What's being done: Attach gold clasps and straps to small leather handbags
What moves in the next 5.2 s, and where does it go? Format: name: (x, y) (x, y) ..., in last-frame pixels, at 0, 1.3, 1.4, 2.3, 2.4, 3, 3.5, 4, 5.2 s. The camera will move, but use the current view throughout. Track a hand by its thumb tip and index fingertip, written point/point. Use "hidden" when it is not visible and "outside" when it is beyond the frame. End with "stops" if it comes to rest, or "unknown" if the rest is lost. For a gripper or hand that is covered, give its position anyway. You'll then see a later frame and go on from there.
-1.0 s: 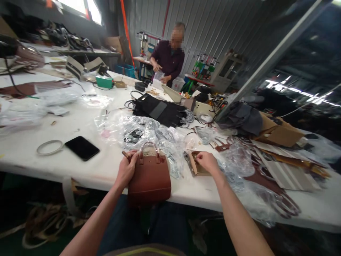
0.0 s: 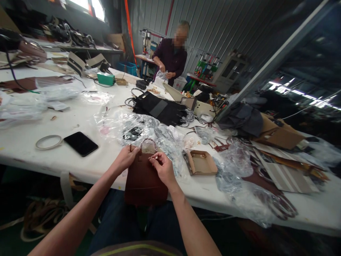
gold clasp plate: (153, 157) (152, 159) (152, 159) (150, 161) (150, 161) (148, 161) (149, 160) (144, 163) (136, 159)
left hand: (141, 148)/(140, 158) (143, 159)/(142, 159) (143, 159)/(142, 159) (143, 160)/(140, 161) (143, 160)/(141, 162) (143, 159)/(142, 159) (140, 158)/(140, 157) (142, 163)/(137, 158) (140, 159)/(134, 155)
right hand: (151, 159)/(154, 158) (152, 161)/(150, 158) (152, 161)/(149, 158) (150, 162)/(149, 168) (149, 162)/(149, 169) (151, 165)/(149, 168) (152, 159)/(159, 145) (144, 163)/(147, 158) (143, 160)/(149, 150)

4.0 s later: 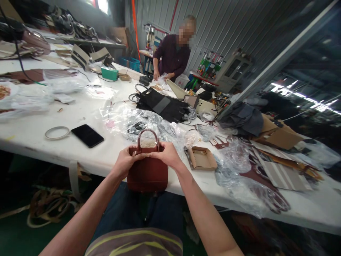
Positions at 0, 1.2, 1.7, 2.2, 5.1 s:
gold clasp plate: (148, 155) (140, 152) (143, 155) (147, 157) hidden
left hand: (147, 155)/(141, 151) (144, 152)/(137, 149) (132, 152)/(126, 152) (134, 154)/(127, 152) unknown
right hand: (149, 156)/(151, 151) (147, 152)/(152, 144) (148, 149)/(152, 150) (157, 153)/(157, 154) (211, 124)/(207, 127)

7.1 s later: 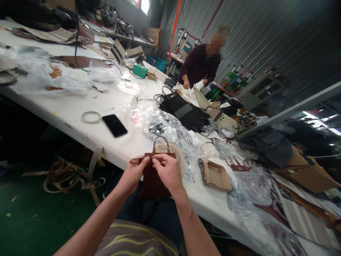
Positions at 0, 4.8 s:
right hand: (154, 158)/(153, 157) (212, 194)/(211, 192)

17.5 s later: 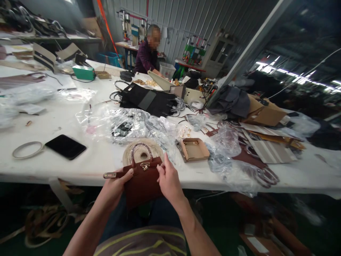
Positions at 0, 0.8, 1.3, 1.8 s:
gold clasp plate: (145, 166) (148, 168) (148, 166) (149, 172)

